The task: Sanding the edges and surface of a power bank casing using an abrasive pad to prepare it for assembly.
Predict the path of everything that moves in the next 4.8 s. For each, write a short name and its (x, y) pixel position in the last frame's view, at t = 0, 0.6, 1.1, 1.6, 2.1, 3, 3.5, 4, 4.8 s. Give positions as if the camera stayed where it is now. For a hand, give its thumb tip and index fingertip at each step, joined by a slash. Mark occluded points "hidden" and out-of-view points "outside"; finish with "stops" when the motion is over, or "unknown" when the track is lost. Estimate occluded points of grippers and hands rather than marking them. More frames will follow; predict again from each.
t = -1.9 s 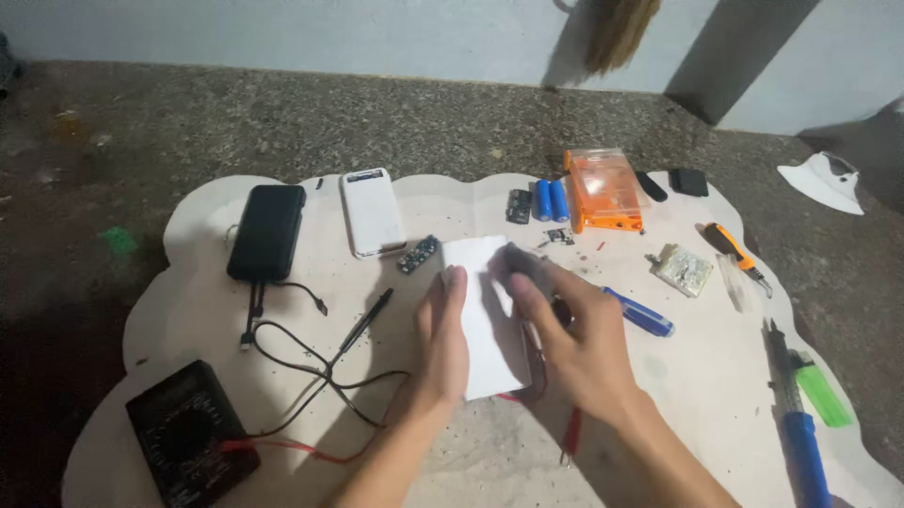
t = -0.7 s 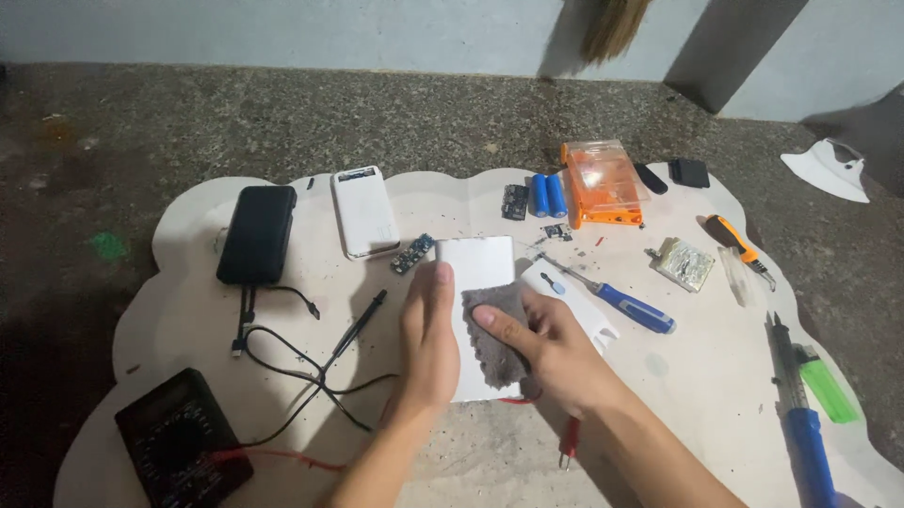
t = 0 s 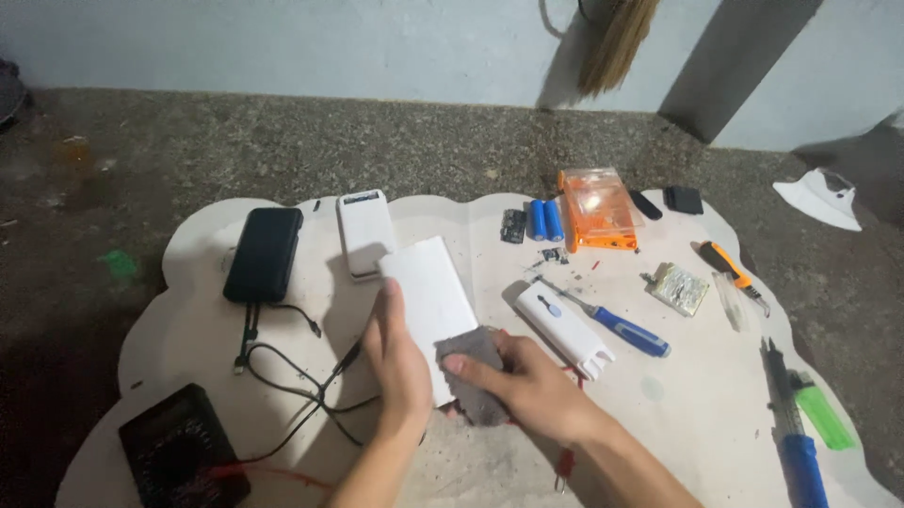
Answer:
silver power bank casing: (436, 322) (489, 357) (436, 330) (424, 319) (462, 348) (500, 376) (483, 366) (424, 333) (396, 332)
gray abrasive pad: (473, 373) (507, 340) (473, 360) (485, 341) (479, 345) (510, 321) (506, 321) (464, 374) (527, 320)
left hand: (388, 286)/(403, 268) (452, 306)/(486, 297) (404, 275)/(447, 284) (424, 253)/(389, 256) (422, 293)/(441, 298) (469, 317)/(488, 317) (434, 297)/(462, 299) (369, 275)/(394, 265) (323, 275)/(365, 257)
right hand: (448, 362)/(449, 381) (504, 305)/(476, 314) (466, 341)/(471, 389) (472, 321)/(468, 367) (468, 328)/(493, 359) (494, 308)/(523, 336) (515, 301)/(517, 341) (441, 374)/(447, 375) (523, 284)/(530, 335)

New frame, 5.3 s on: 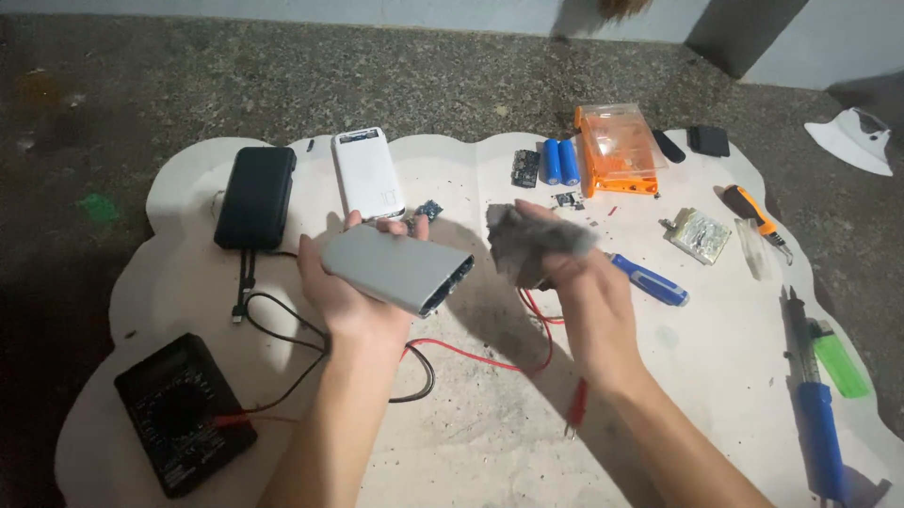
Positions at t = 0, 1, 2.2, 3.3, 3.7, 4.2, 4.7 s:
silver power bank casing: (397, 268) (468, 328) (467, 315) (459, 296) (419, 284) (465, 311) (476, 318)
gray abrasive pad: (534, 246) (481, 282) (503, 274) (470, 284) (455, 288) (493, 322) (502, 312)
left hand: (304, 243)/(357, 212) (438, 234)/(468, 230) (415, 217)/(445, 220) (415, 229)/(483, 214) (350, 197)/(430, 179) (388, 215)/(429, 228) (399, 222)/(461, 261)
right hand: (549, 259)/(513, 260) (479, 308)/(462, 244) (540, 299)/(528, 224) (403, 398)/(422, 270) (440, 328)/(457, 240) (465, 299)/(466, 310) (527, 256)/(514, 284)

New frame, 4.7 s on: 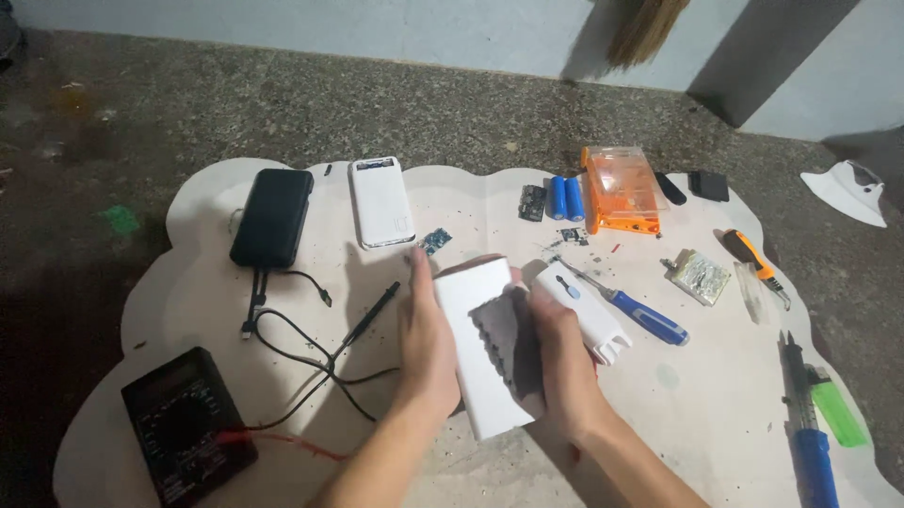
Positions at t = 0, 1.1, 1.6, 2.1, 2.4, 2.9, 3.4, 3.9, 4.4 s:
silver power bank casing: (484, 347) (458, 334) (460, 340) (468, 343) (509, 282) (455, 309) (447, 303) (470, 325) (466, 318)
gray abrasive pad: (510, 343) (481, 342) (480, 347) (487, 353) (526, 310) (495, 306) (462, 318) (488, 305) (466, 336)
left hand: (414, 250)/(472, 291) (395, 244)/(447, 272) (402, 248)/(455, 278) (406, 248)/(481, 264) (465, 268)/(495, 241) (407, 250)/(483, 237) (393, 247)/(474, 240) (480, 272)/(525, 266) (468, 267)/(528, 261)
right hand: (537, 290)/(522, 316) (473, 321)/(463, 335) (471, 318)/(479, 351) (474, 325)/(457, 328) (513, 309)/(515, 298) (512, 314)/(498, 268) (484, 349)/(462, 299) (485, 336)/(479, 298) (431, 387)/(466, 273)

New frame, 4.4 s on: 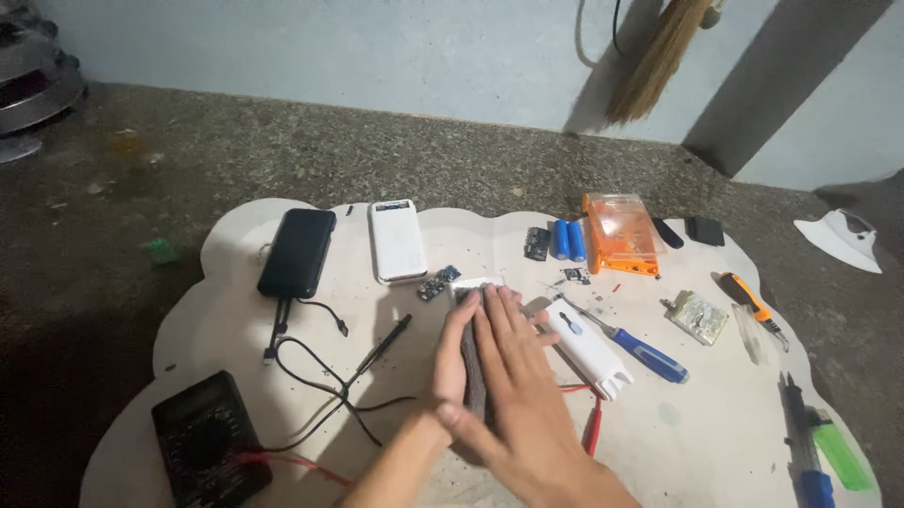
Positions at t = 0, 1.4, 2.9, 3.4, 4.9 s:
silver power bank casing: (473, 346) (466, 337) (473, 344) (498, 360) (504, 369)
gray abrasive pad: (473, 360) (499, 364) (491, 359) (512, 348) (525, 352)
left hand: (475, 298)/(531, 295) (417, 274)/(471, 299) (430, 275)/(448, 298) (469, 292)/(516, 325) (475, 296)/(500, 291)
right hand: (440, 406)/(473, 303) (477, 353)/(475, 363) (473, 363)/(464, 355) (501, 337)/(491, 337) (506, 345)/(499, 343)

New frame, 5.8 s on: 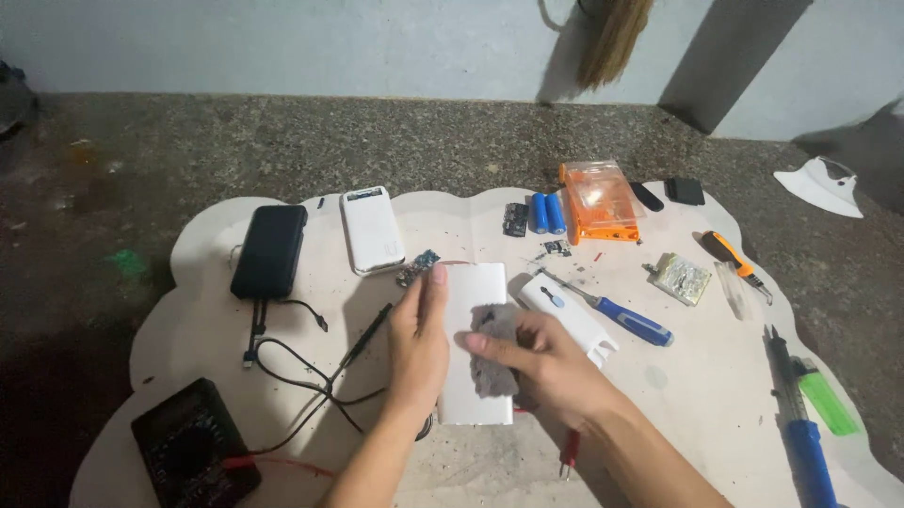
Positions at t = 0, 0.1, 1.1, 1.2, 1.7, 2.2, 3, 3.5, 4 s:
silver power bank casing: (475, 343) (483, 352) (483, 351) (482, 351) (481, 350) (479, 345) (491, 346) (492, 341) (493, 337)
gray abrasive pad: (494, 347) (507, 334) (512, 315) (508, 314) (520, 313) (504, 312) (514, 300) stops
left hand: (437, 273)/(457, 303) (453, 280)/(480, 280) (469, 292)/(480, 299) (466, 290)/(469, 277) (455, 285)/(455, 295) (461, 282)/(454, 306) (456, 284)/(468, 278) (480, 286)/(490, 284) (476, 294)/(483, 280)
right hand: (467, 342)/(473, 352) (483, 320)/(483, 326) (499, 296)/(492, 315) (512, 286)/(499, 326) (530, 269)/(474, 287) (493, 301)/(496, 299) (510, 283)/(495, 284) (509, 290)/(504, 282) (508, 301)/(522, 289)

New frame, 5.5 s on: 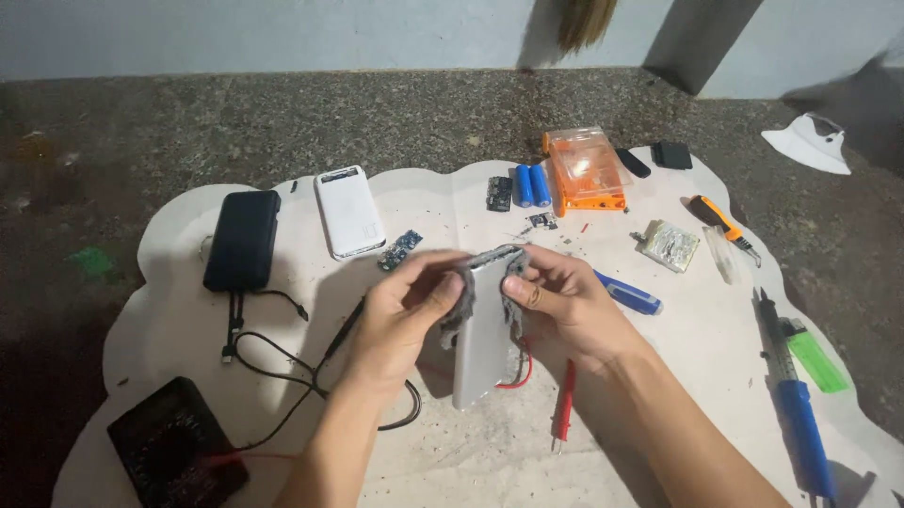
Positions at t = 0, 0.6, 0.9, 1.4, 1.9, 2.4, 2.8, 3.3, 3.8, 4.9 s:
silver power bank casing: (483, 327) (483, 329) (481, 325) (471, 320) (463, 327) (461, 328) (451, 299) (436, 296) (449, 296) (447, 322)
gray abrasive pad: (508, 282) (508, 286) (505, 287) (445, 275) (435, 290) (441, 298) (445, 286) (396, 282) (414, 281) (490, 273)
left hand: (463, 281)/(466, 255) (461, 284)/(493, 299) (455, 291)/(472, 301) (459, 278)/(443, 265) (484, 283)/(465, 282) (490, 291)/(455, 276) (485, 290)/(433, 238) (428, 257)/(436, 276) (462, 281)/(441, 261) (463, 283)/(476, 249)
right hand: (504, 290)/(492, 264) (491, 290)/(490, 251) (479, 285)/(478, 250) (453, 343)/(451, 299) (435, 367)/(434, 313) (436, 371)/(432, 359) (449, 342)/(424, 333) (419, 368)/(466, 245) (445, 365)/(444, 358) (451, 386)/(436, 401)

